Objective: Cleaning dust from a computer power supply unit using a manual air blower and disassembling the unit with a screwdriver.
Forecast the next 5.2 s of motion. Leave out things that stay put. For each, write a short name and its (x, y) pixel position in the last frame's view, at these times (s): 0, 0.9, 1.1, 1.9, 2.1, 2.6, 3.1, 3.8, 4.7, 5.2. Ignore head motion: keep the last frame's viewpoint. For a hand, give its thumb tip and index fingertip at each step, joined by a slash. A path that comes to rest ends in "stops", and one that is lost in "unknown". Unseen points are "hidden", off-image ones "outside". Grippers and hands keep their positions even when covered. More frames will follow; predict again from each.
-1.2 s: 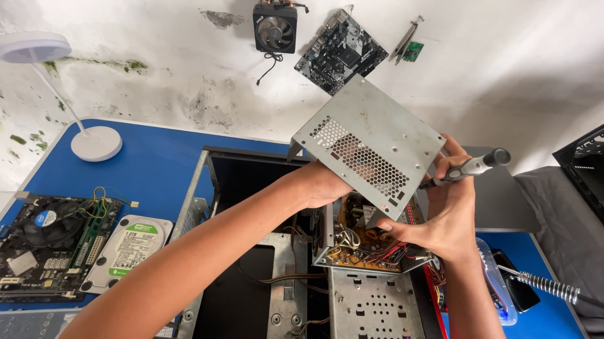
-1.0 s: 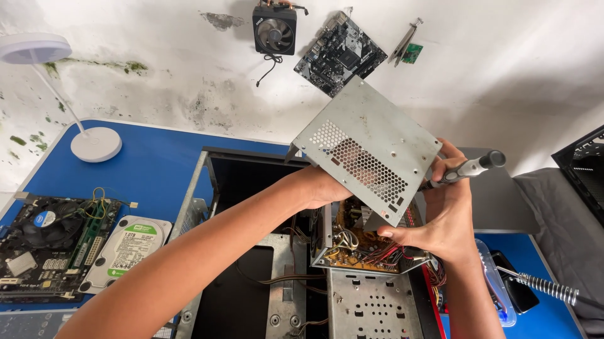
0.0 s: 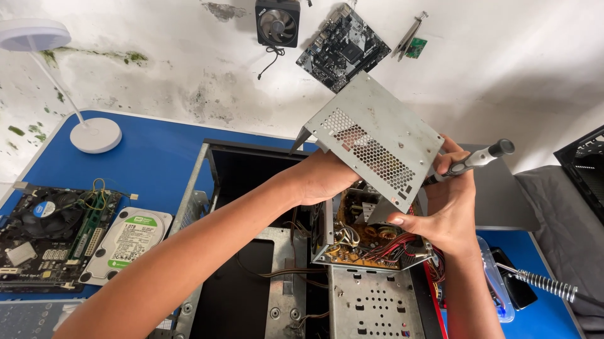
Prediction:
black and silver screwdriver: (472, 162) (460, 162) (453, 160) (451, 136) (451, 126) (501, 134) (487, 137) (494, 142) (491, 149) (496, 149)
left hand: (347, 192)/(356, 186) (370, 206)/(392, 170) (390, 164)/(392, 178) (383, 163)/(388, 162) (385, 163)/(376, 170) (381, 161)/(380, 168) (388, 179)/(402, 164) (387, 179)/(397, 172) (367, 200)/(382, 178) (361, 201)/(377, 181)
right hand: (399, 215)/(439, 174) (393, 215)/(432, 173) (386, 216)/(427, 175) (403, 149)/(452, 171) (405, 145)/(448, 161) (444, 130)/(474, 154) (428, 133)/(453, 158) (433, 133)/(454, 161) (429, 136)/(451, 168) (433, 134)/(453, 168)

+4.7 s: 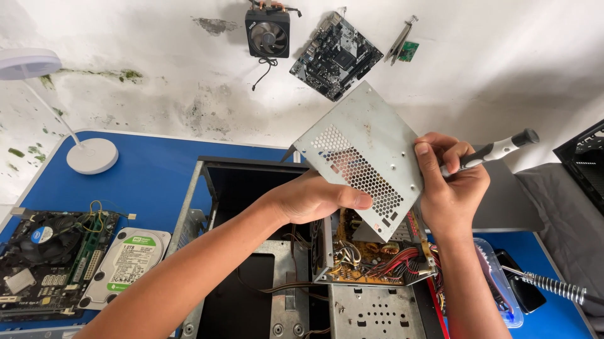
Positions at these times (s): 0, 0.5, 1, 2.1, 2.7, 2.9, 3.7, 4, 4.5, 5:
grey perforated metal power supply cover: (362, 158) (365, 159) (366, 159) (363, 159) (366, 163) (366, 161) (365, 156) (361, 159) (365, 158) (388, 147)
black and silver screwdriver: (488, 154) (493, 154) (489, 145) (479, 141) (488, 132) (496, 140) (495, 134) (492, 136) (501, 143) (513, 135)
left hand: (365, 212)/(380, 187) (359, 212)/(375, 190) (362, 219)/(377, 200) (364, 195)/(353, 196) (363, 193)/(352, 197) (364, 193)/(356, 195) (373, 189)/(371, 182) (374, 190)/(374, 180) (378, 191)/(383, 174) (384, 192)/(394, 171)
right hand: (425, 143)/(449, 175) (428, 141)/(451, 175) (428, 138)/(454, 169) (420, 146)/(455, 161) (431, 135)/(455, 157) (434, 136)/(457, 161) (434, 128)/(457, 155) (431, 132)/(453, 157) (437, 134)/(460, 161) (447, 129)/(474, 158)

